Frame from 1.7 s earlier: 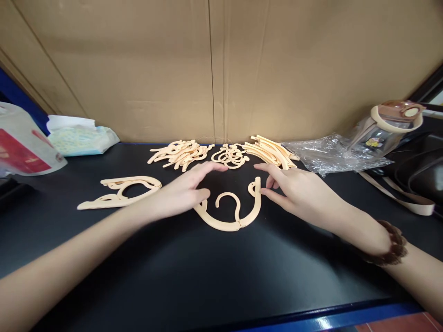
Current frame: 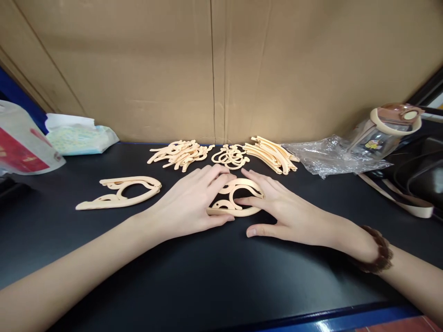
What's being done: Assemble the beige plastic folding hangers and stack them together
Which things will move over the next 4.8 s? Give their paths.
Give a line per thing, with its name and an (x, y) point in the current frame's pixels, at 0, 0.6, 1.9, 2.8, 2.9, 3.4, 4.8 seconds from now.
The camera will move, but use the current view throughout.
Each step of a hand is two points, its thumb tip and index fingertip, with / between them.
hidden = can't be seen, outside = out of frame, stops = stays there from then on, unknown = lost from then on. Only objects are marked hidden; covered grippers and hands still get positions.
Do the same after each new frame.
beige folding hanger: (237, 197) (237, 198) (260, 220) (242, 192) (236, 183) (127, 178) (127, 188)
left hand: (231, 215)/(236, 183) (233, 215)/(239, 181) (245, 230)/(268, 203) (230, 201)/(237, 173) (224, 193)/(231, 163) (127, 183)/(126, 163) (116, 197)/(144, 182)
right hand: (250, 237)/(237, 204) (251, 238)/(234, 200) (252, 214)/(249, 213) (260, 177)/(248, 186) (262, 173)/(250, 180) (252, 191)/(245, 193) (248, 210)/(240, 211)

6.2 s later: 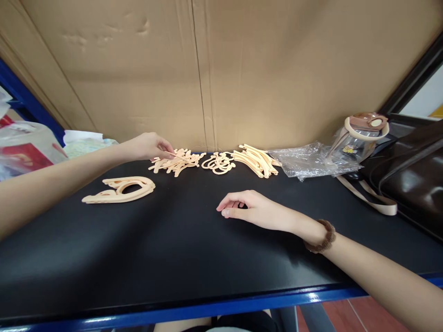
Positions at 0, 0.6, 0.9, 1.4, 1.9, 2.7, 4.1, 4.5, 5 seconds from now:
beige notched hanger end piece: hidden (206, 193) (199, 224) stops
beige notched hanger end piece: hidden (222, 195) (226, 225) stops
beige hanger hook: hidden hidden hidden (221, 166) (213, 194) (214, 203) (217, 225) stops
beige curved hanger arm: hidden hidden hidden hidden hidden (255, 143) (209, 183) stops
beige curved hanger arm: hidden hidden hidden hidden hidden (257, 145) (232, 189) (237, 169) (226, 193)
left hand: (177, 157)/(171, 158) (215, 191)/(211, 192) (214, 174)/(214, 172) (219, 171)/(218, 175) (203, 193)/(204, 198) (200, 207)/(219, 201) (193, 190)/(198, 190) (197, 190)/(202, 191) (203, 198)/(204, 200)
right hand: (222, 213)/(219, 215) (234, 188)/(231, 192) (241, 183)/(238, 181) (253, 177)/(256, 166) (265, 154)/(265, 151) (258, 149)/(263, 151) (237, 189)/(230, 180) (233, 180)/(228, 173) (219, 199)/(221, 193)

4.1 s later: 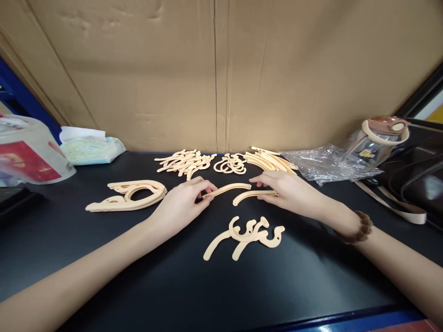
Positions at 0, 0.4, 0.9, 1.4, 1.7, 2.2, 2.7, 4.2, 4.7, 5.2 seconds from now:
beige hanger hook: (244, 234) (244, 234) (244, 234) (244, 234) (244, 234) (244, 234) (244, 234) (239, 209) (271, 168) (265, 168)
beige curved hanger arm: (228, 187) (232, 188) (233, 189) (233, 189) (233, 192) (235, 193) (236, 194) (230, 190) stops
beige curved hanger arm: (253, 194) (266, 173) (251, 199) (234, 197) (234, 198) (236, 197) (237, 198) (230, 196) stops
left hand: (212, 195)/(216, 194) (218, 196)/(220, 196) (225, 204)/(224, 206) (222, 203)/(223, 194) (216, 199)/(223, 194) (213, 204)/(228, 197) (217, 205)/(227, 198) (220, 199)/(223, 189) (221, 202)/(219, 197) (220, 200)/(223, 195)
right hand: (259, 195)/(249, 183) (262, 185)/(256, 178) (245, 206)/(246, 200) (252, 195)/(255, 197) (250, 205)/(249, 191) (249, 197)/(256, 195) (248, 197)/(254, 195) (264, 216)/(253, 217) (256, 183)/(255, 180) (255, 181)/(254, 184)

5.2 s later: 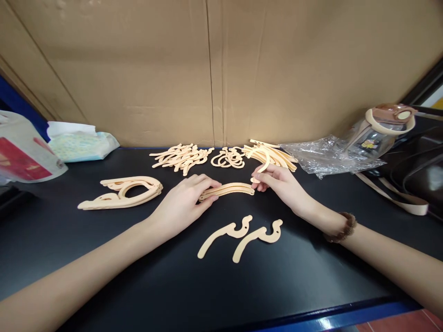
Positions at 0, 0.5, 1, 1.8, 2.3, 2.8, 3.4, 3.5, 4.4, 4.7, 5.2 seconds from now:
beige hanger hook: (264, 161) (266, 160) (266, 159) (262, 164) (268, 166) (265, 185) (253, 183) (251, 184) (246, 193) (248, 194) (261, 184)
beige curved hanger arm: (228, 186) (230, 184) (229, 186) (228, 189) (227, 190) (181, 200) (181, 202) (179, 202) (184, 200) (183, 197) (172, 198)
left hand: (217, 195)/(221, 190) (215, 188)/(218, 188) (213, 186)/(217, 187) (209, 184)/(213, 191) (211, 182)/(211, 192) (240, 207)/(229, 206) (243, 217)/(219, 221) (242, 218)/(220, 224) (239, 223)/(225, 228) (236, 225)/(222, 229) (231, 213)/(224, 209)
right hand: (254, 175)/(253, 178) (254, 170)/(254, 175) (255, 169)/(253, 174) (249, 178)/(248, 178) (247, 184)/(251, 180) (234, 208)/(241, 207) (238, 207)/(237, 204) (238, 209)/(240, 204) (232, 220)/(237, 218) (230, 221)/(238, 224) (238, 202)/(244, 209)

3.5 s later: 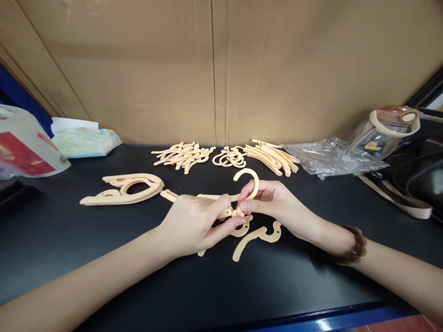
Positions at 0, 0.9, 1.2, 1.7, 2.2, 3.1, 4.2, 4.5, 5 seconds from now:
beige hanger hook: (253, 183) (247, 192) (249, 193) (262, 184) (219, 142) (242, 168) (246, 181) (226, 176) (237, 188)
beige curved hanger arm: (180, 199) (185, 197) (184, 195) (173, 196) (202, 172) (222, 196) (217, 207) (204, 200) (203, 204)
beige curved hanger arm: (213, 196) (213, 196) (213, 196) (223, 194) (229, 193) (247, 197) (248, 207) (244, 204) (243, 207)
left hand: (243, 216)/(220, 222) (240, 221)/(226, 227) (236, 223)/(222, 227) (232, 211)/(225, 208) (207, 174)/(208, 168) (233, 198)/(238, 198) (232, 211)/(237, 212) (233, 204)/(228, 207) (230, 208)/(234, 212)
right hand: (239, 207)/(241, 203) (233, 219)/(238, 216) (231, 220)/(238, 222) (239, 201)/(245, 208) (251, 190)/(247, 190) (242, 207)/(246, 200) (245, 214)/(241, 212) (242, 210)/(245, 213) (242, 210)/(252, 214)

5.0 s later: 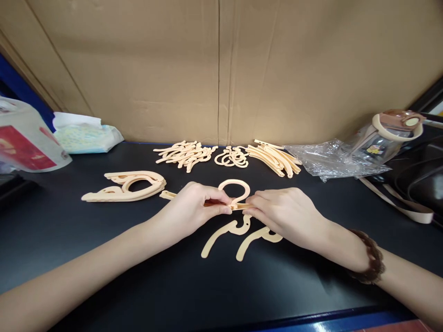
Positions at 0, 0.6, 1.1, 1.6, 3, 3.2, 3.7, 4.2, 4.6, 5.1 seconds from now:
beige notched hanger end piece: (227, 228) (227, 228) (227, 228) (227, 228) (219, 191) (217, 199) (217, 204) (221, 215) (222, 219) (219, 213)
beige hanger hook: (240, 187) (244, 149) (265, 127) (338, 158) (311, 163) (303, 164) (305, 161) (305, 163) (301, 164) (283, 176)
beige curved hanger arm: (206, 203) (229, 188) (235, 167) (245, 186) (251, 191) (250, 197) (246, 204) (245, 213) (244, 217) (241, 223)
beige curved hanger arm: (246, 207) (252, 188) (279, 157) (332, 214) hidden (331, 219) (329, 218) (336, 219) (332, 217) (347, 210)
left hand: (234, 208)/(237, 211) (232, 196)/(237, 182) (213, 177)/(216, 172) (234, 200)/(234, 172) (227, 191)/(217, 203) (231, 199)/(215, 207) (237, 209)/(214, 212) (237, 219)/(219, 224) (235, 223)/(216, 226) (235, 226)/(217, 231)
right hand: (245, 210)/(254, 214) (252, 190)/(259, 202) (269, 167)/(276, 147) (258, 192)/(244, 176) (249, 197)/(241, 186) (248, 203)/(238, 192) (247, 211)/(237, 197) (247, 220)/(241, 208) (246, 224)/(241, 213) (242, 229)/(241, 218)

